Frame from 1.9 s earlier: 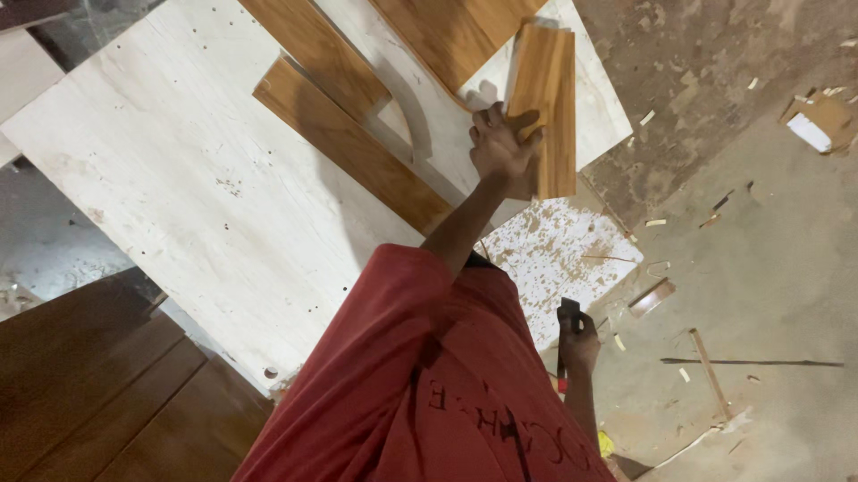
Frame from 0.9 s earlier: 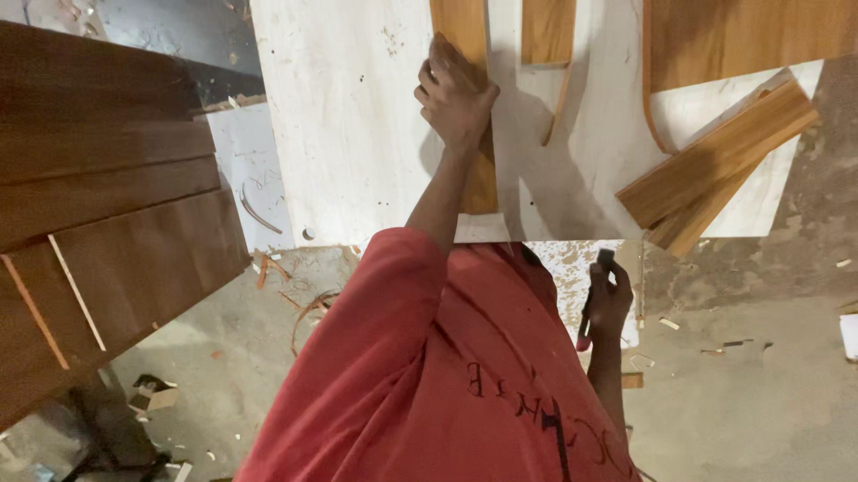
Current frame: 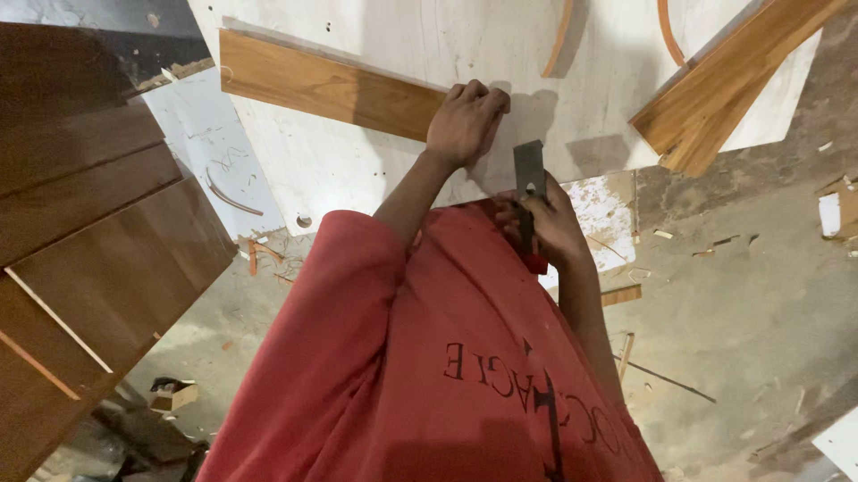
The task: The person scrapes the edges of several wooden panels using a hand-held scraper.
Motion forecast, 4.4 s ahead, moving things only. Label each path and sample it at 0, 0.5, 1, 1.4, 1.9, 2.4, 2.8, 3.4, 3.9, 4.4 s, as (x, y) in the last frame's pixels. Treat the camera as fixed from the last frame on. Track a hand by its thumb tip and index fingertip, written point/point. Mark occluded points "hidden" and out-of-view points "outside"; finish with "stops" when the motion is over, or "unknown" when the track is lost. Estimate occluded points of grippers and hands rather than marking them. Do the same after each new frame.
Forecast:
metal scraper blade with red end: (532, 201) (514, 142) (535, 135) (567, 177) (508, 163) (502, 153) (464, 95) outside (635, 275) (571, 200)
narrow wood-grain panel: (355, 94) (349, 90) (349, 91) (348, 84) (363, 85) (349, 82) (337, 69) (333, 57) (365, 47) (410, 35)
left hand: (499, 115)/(503, 106) (488, 105)/(483, 93) (487, 105)/(482, 91) (484, 142)/(492, 128) (320, 89)/(297, 78) (325, 85)/(302, 80) (321, 79)/(296, 73) (296, 73)/(267, 64) (468, 73)/(404, 34) (520, 125)/(470, 27)
right hand: (523, 193)/(519, 173) (509, 142)/(510, 129) (509, 130)/(510, 134) (553, 166)/(560, 135) (485, 163)/(506, 121) (481, 159)/(494, 116) (429, 111)/(420, 64) outside (664, 238)/(651, 243) (571, 184)/(579, 180)

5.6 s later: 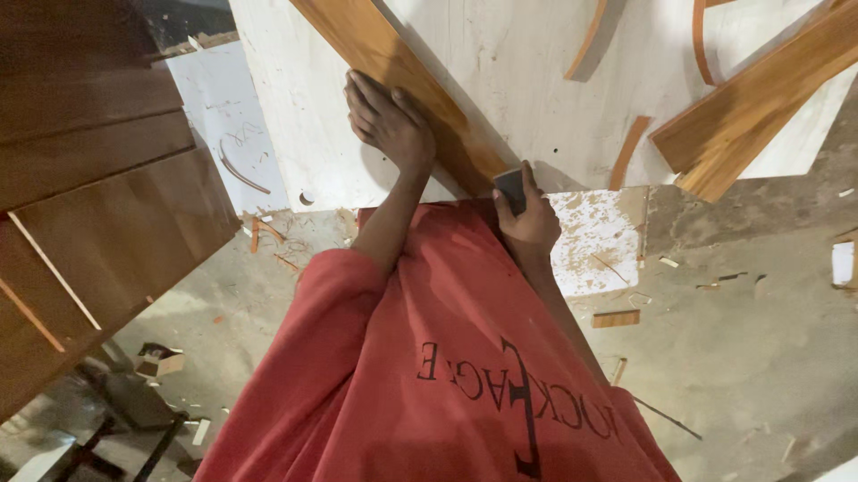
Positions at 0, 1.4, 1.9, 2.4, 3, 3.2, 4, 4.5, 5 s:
metal scraper blade with red end: (515, 198) hidden hidden (522, 148) (542, 169) (541, 169) (553, 167) (513, 178) (527, 161)
narrow wood-grain panel: (402, 83) (354, 124) (408, 195) (386, 135) (380, 137) (382, 136) (376, 142) (383, 136) (386, 132)
left hand: (396, 90)/(353, 75) (319, 95)/(313, 73) (471, 169)/(466, 147) (457, 124)/(455, 107) (478, 134)/(470, 132) (475, 136)/(472, 131) (470, 144)/(463, 139) (487, 167)/(479, 139) (359, 140)/(306, 144)
right hand: (495, 192)/(527, 160) (346, 126)/(352, 103) (392, 117)/(391, 103) (517, 154)/(515, 149) (542, 181)/(544, 160) (541, 174)/(538, 162) (541, 168)/(536, 158) (499, 193)/(509, 151) (508, 167)/(523, 123)

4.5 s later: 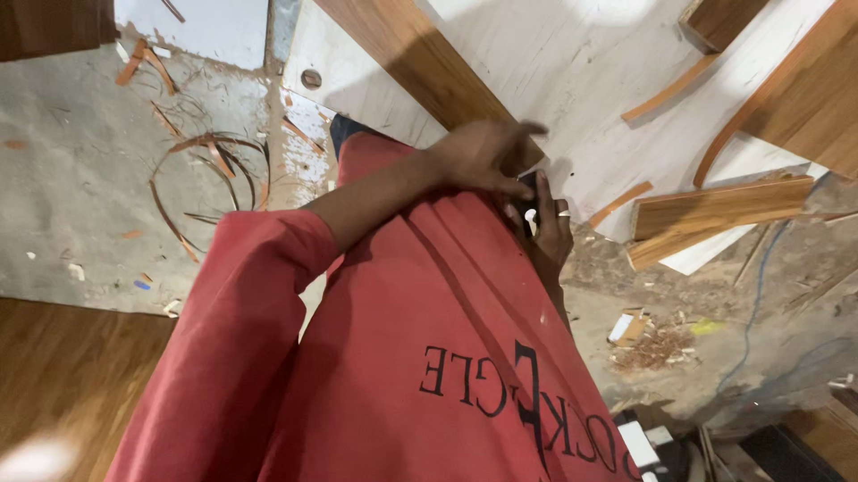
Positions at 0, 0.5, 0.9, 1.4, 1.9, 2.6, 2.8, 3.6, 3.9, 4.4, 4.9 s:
metal scraper blade with red end: (531, 204) (540, 191) (540, 176) (553, 163) (531, 182) (552, 159) (562, 149) (497, 72) (452, 17) outside outside
narrow wood-grain panel: (436, 74) (437, 70) (424, 65) (421, 45) (427, 51) (437, 53) (444, 54) (426, 23) (419, 12) (428, 26) (440, 31)
left hand: (521, 182)/(525, 148) (399, 54)/(339, 10) (422, 85)/(336, 6) (432, 94)/outside (441, 94)/outside (443, 101)/outside (439, 100)/outside unknown
right hand: (510, 209)/(542, 177) (521, 186)/(557, 155) (523, 177)/(545, 137) (524, 164)/(535, 122) (515, 171)/(546, 147) (524, 154)/(538, 110) (527, 153)/(531, 109) (462, 67)/(460, 11) (419, 21)/outside outside outside

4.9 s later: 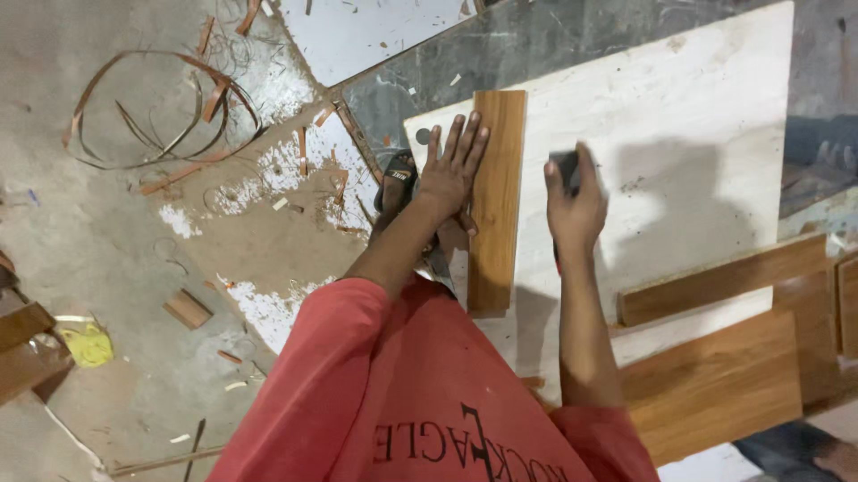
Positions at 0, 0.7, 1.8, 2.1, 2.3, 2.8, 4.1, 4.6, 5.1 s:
metal scraper blade with red end: (566, 187) (523, 350) (479, 422) (479, 402) (469, 384) (473, 368) (512, 411) (488, 380) (484, 318)
narrow wood-grain panel: (495, 204) (578, 284) (568, 414) stops
narrow wood-grain panel: (724, 278) (724, 278) (586, 224) (505, 221) (511, 231) (508, 213) (506, 199) (524, 234) (502, 187)
left hand: (464, 237)/(478, 134) (533, 201)/(534, 160) (509, 301)/(526, 246) (466, 286)/(484, 270) (486, 318)/(530, 326) (478, 310)/(522, 318) (485, 299)/(507, 303) (494, 331)/(529, 313) (478, 210)/(476, 175)
right hand: (541, 168)/(575, 149) (509, 343)/(543, 341) (509, 418)/(500, 393) (482, 398)/(486, 377) (462, 383)/(467, 366) (453, 390)/(475, 374) (489, 419)/(502, 416) (480, 376)/(499, 372) (467, 309)/(515, 306)

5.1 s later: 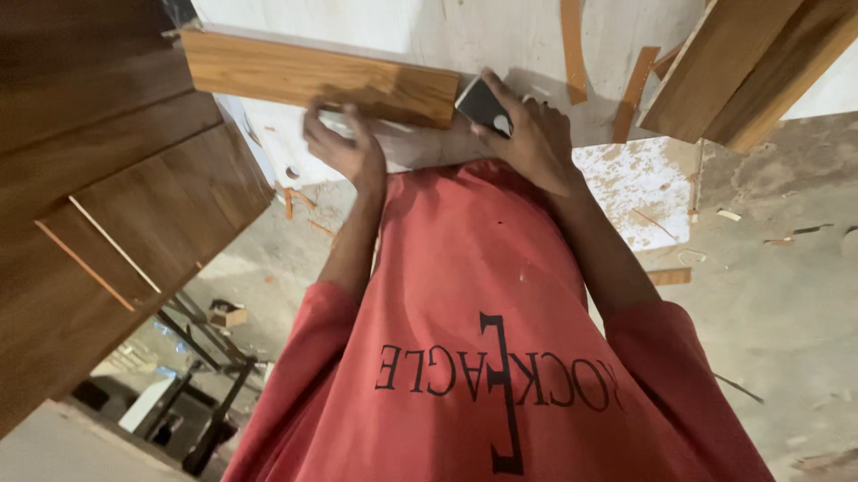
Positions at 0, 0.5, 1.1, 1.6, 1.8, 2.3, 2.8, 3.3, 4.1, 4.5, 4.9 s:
metal scraper blade with red end: (493, 115) (490, 122) (373, 77) (380, 73) (383, 71) (419, 112) (500, 99) (554, 195) (531, 173) (539, 156) (592, 138)
narrow wood-grain panel: (322, 80) (326, 97) (301, 90) (298, 104) (311, 97) (300, 78) (453, 17) (385, 62) (383, 78) (376, 66) (387, 78)
left hand: (351, 107)/(321, 102) (315, 117)/(294, 120) (297, 111)/(275, 113) (308, 124)/(289, 130) (320, 110)/(295, 121) (267, 66)/(304, 36) outside/(411, 4) (434, 93)/(410, 50) (448, 73)/(421, 69) (450, 68)/(418, 60) (441, 65)/(414, 59)
right hand: (475, 135)/(489, 69) (474, 133)/(473, 67) (362, 99)/(336, 53) unknown

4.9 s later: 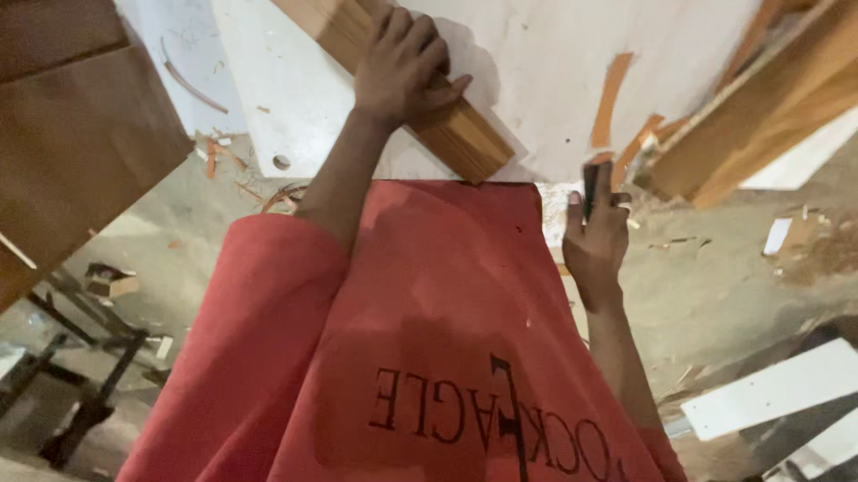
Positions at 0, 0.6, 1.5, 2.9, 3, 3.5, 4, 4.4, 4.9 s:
metal scraper blade with red end: (593, 194) (521, 193) (510, 164) (491, 166) (491, 162) (501, 160) (507, 162) (531, 139) (433, 37)
narrow wood-grain panel: (395, 74) (419, 45) (388, 54) (404, 61) (401, 56) (399, 52) (389, 43) (388, 31) (366, 5)
left hand: (458, 76)/(431, 62) (476, 136)/(470, 137) (327, 11)/outside (325, 2)/outside (326, 0)/outside (327, 0)/outside (324, 2)/outside outside (311, 4)/outside
right hand: (573, 197)/(602, 157) (499, 192)/(542, 155) (492, 165)/(521, 119) (472, 152)/(517, 131) (472, 150)/(517, 128) (479, 144)/(526, 120) (485, 151)/(526, 114) (490, 139)/(502, 81) (390, 44)/outside

